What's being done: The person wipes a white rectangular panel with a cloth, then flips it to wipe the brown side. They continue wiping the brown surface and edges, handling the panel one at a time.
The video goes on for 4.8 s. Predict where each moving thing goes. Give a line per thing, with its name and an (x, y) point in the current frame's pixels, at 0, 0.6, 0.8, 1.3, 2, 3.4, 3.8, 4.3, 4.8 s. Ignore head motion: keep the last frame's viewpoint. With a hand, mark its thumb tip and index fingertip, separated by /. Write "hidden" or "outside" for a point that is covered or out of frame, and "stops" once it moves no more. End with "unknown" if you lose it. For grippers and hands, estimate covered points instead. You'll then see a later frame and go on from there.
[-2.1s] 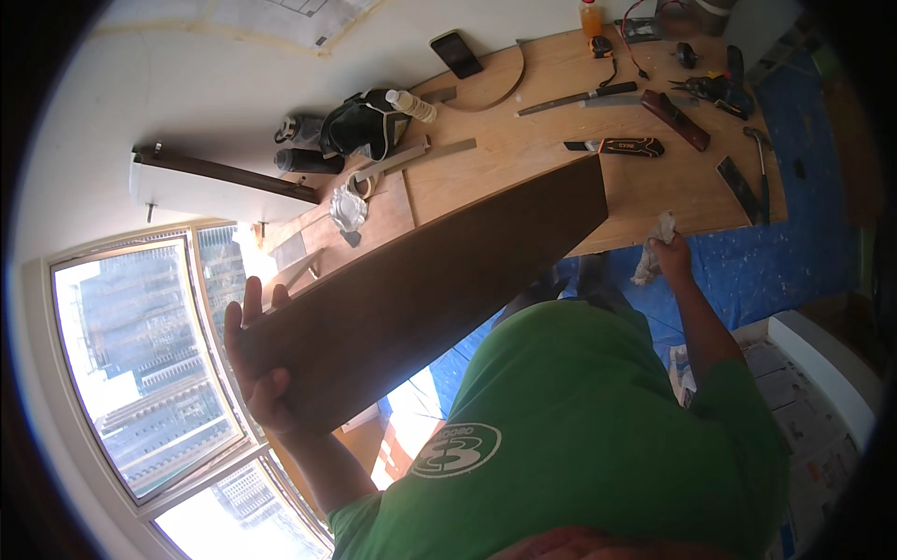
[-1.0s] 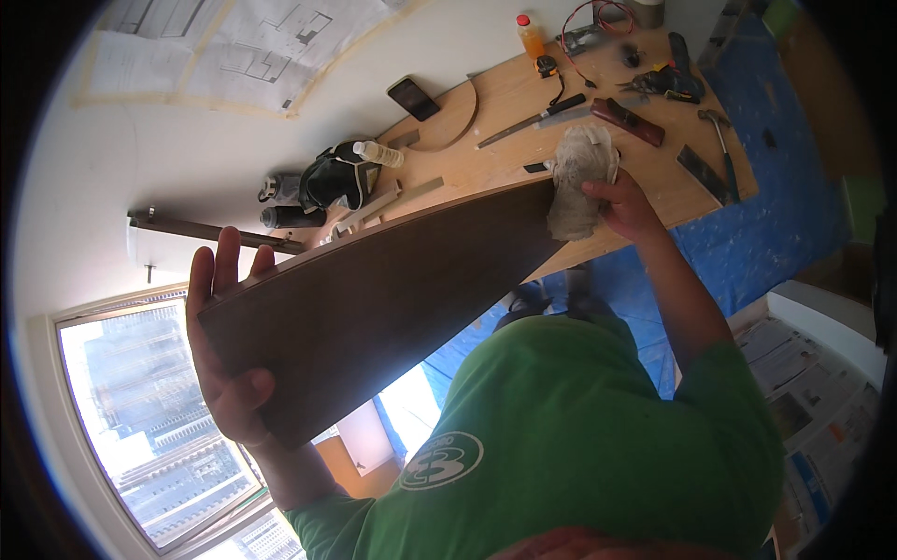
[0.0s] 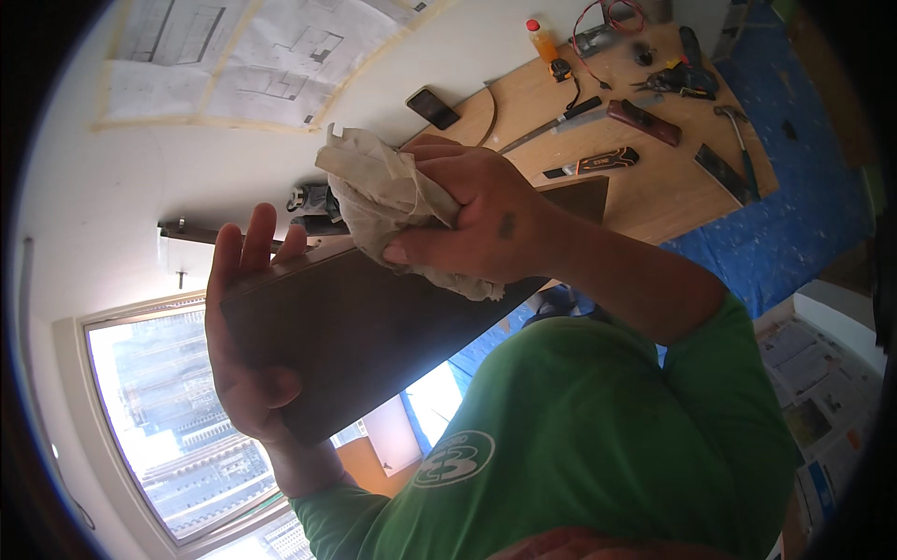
brown wood-grain panel: (406, 311) (396, 318) (365, 348) (367, 380) (377, 319) (449, 318) (450, 266) (445, 286) (465, 288)
crumpled white cloth: (392, 203) (466, 188) (346, 209) (327, 195) (469, 168) (389, 223) (548, 173) (562, 175) (609, 183)
left hand: (287, 371)/(236, 219) (290, 384)/(240, 224) (299, 398)/(238, 217) (319, 385)/(202, 210) (305, 365)/(207, 213) (314, 400)/(194, 257) (268, 342)/(198, 249) (277, 360)/(223, 298) (295, 383)/(222, 313)
right hand: (408, 245)/(393, 207) (462, 222)/(451, 188) (335, 270)/(313, 238) (293, 272)/(270, 227) (447, 205)/(438, 174) (422, 271)/(409, 231) (553, 186)/(553, 173) (569, 182)/(565, 174) (612, 200)/(605, 184)

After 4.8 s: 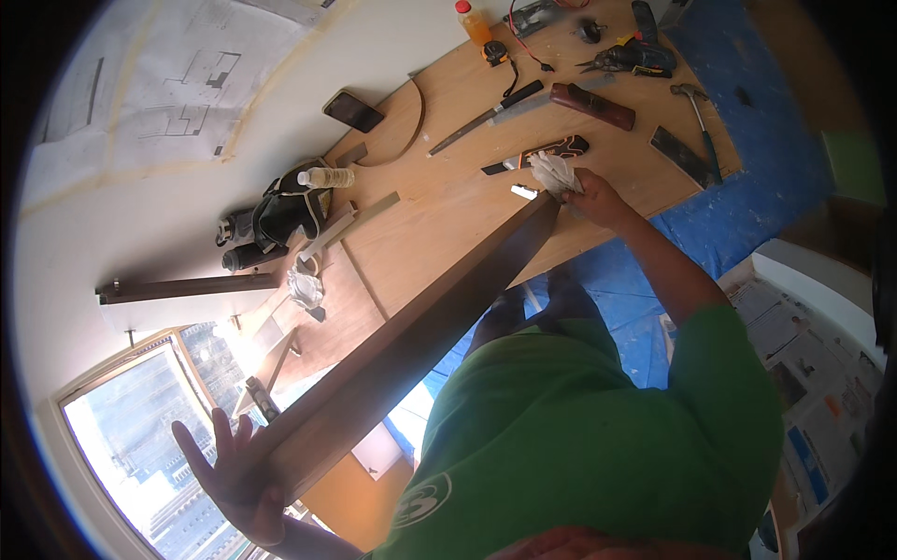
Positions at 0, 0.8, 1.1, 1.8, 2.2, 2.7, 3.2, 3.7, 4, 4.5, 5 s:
brown wood-grain panel: (413, 343) (417, 345) (421, 347) (421, 353) (423, 355) (392, 362) (398, 344) (406, 344) (424, 261) (329, 226) (330, 282)
crumpled white cloth: (555, 174) (557, 169) (608, 173) (603, 191) stops
left hand: (270, 487)/(176, 422) (263, 482)/(193, 420) (279, 487)/(202, 430) (291, 492)/(214, 439) (294, 489)/(219, 437) (260, 469)/(205, 411) (261, 450)/(234, 410) (290, 470)/(262, 432) (328, 412)/(320, 384) (451, 279)/(448, 269) (441, 381)/(456, 360)
right hand: (561, 198)/(552, 180) (564, 184)/(557, 162) (595, 175)/(600, 156) (566, 171)/(567, 171) (571, 174)/(573, 176) (586, 272)/(585, 271) (556, 236)/(558, 251) (536, 216)/(522, 224) (544, 144)/(522, 124) (390, 125)/outside (376, 262)/(364, 199)

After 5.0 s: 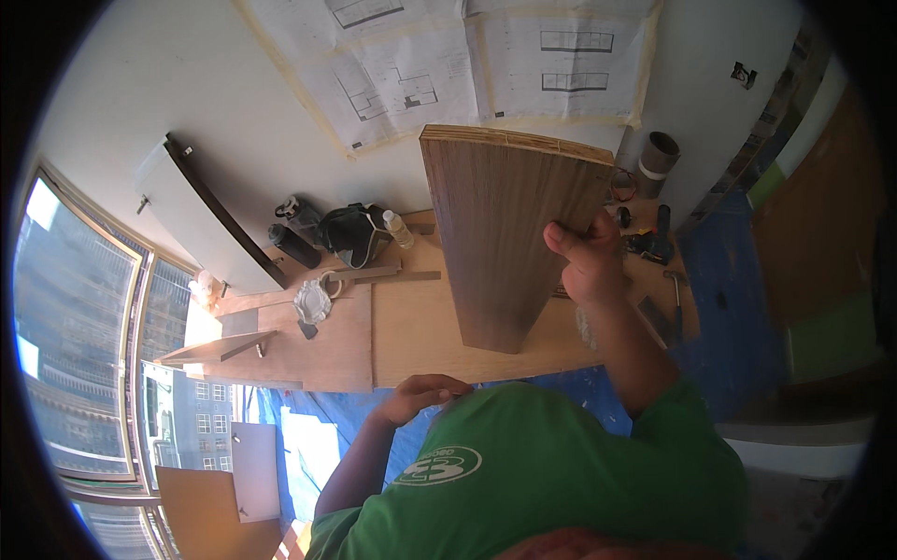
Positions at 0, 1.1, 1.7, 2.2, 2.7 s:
brown wood-grain panel: (505, 231) (470, 269) (455, 288) (456, 291) (455, 299)
left hand: (448, 394)/(463, 387) (453, 245)/(440, 180) (386, 252)/(374, 205) (380, 255)/(371, 222) (391, 266)/(393, 218)
right hand: (547, 226)/(550, 205) (487, 261)/(492, 231) (486, 290)/(488, 262) (486, 291)/(488, 265) (483, 298)/(488, 272)

